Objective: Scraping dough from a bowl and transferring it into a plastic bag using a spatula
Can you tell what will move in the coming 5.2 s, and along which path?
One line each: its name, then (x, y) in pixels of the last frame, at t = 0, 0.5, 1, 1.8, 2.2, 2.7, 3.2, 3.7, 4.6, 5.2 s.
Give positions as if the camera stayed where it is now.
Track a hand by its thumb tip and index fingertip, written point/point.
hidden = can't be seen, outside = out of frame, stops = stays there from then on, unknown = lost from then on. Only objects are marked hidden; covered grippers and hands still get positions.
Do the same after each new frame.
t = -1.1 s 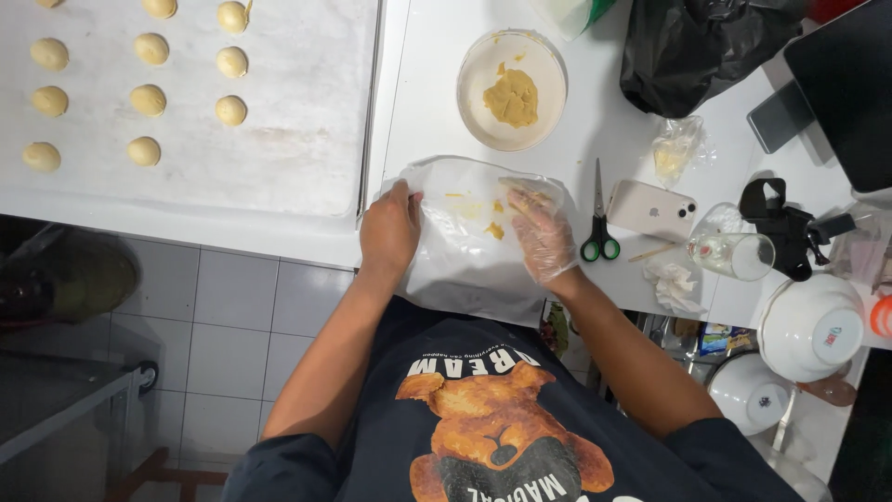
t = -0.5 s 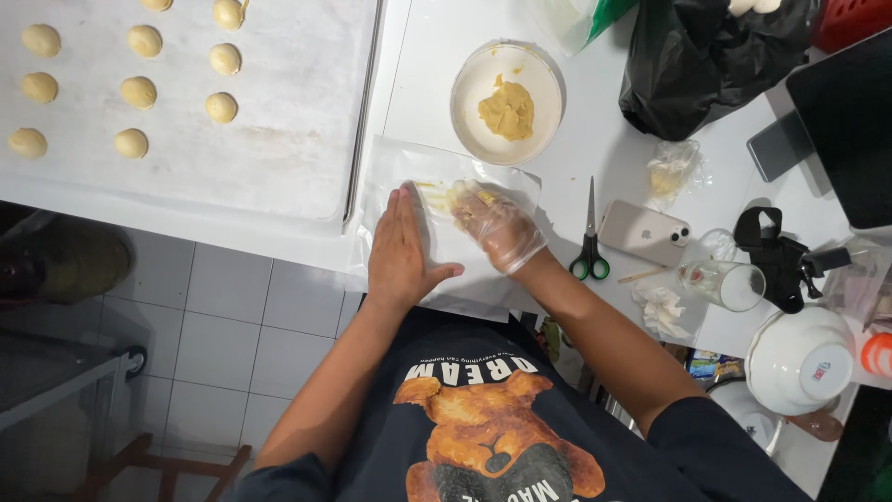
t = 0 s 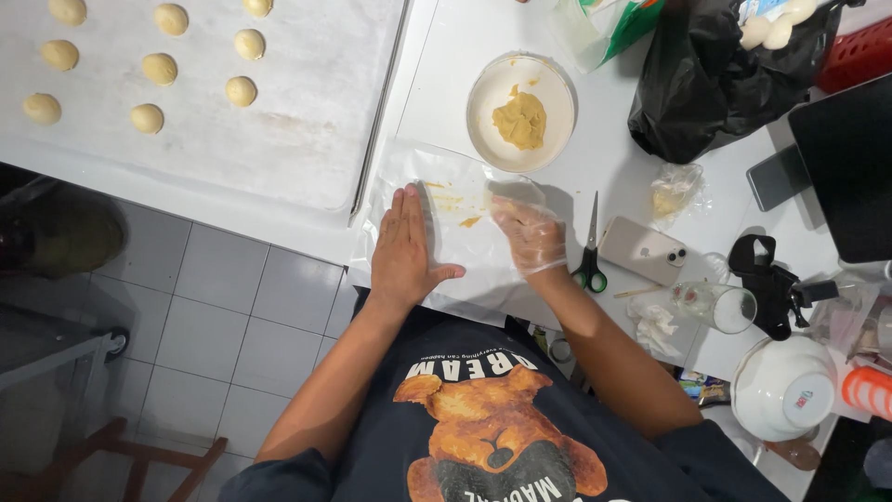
left hand: (466, 277)/(413, 194) (457, 279)/(405, 202) (430, 294)/(377, 225) (438, 295)/(394, 232) (438, 287)/(405, 234) (436, 282)/(403, 234) (435, 283)/(404, 239) (436, 280)/(405, 238) (437, 276)/(406, 235) (431, 274)/(401, 234)
right hand: (486, 214)/(494, 204) (494, 215)/(486, 196) (465, 230)/(469, 208) (485, 225)/(486, 212) (471, 230)/(469, 210) (519, 168)/(522, 147) (515, 117)/(526, 119) (478, 217)/(484, 206) (491, 204)/(491, 188) (526, 203)/(505, 223)

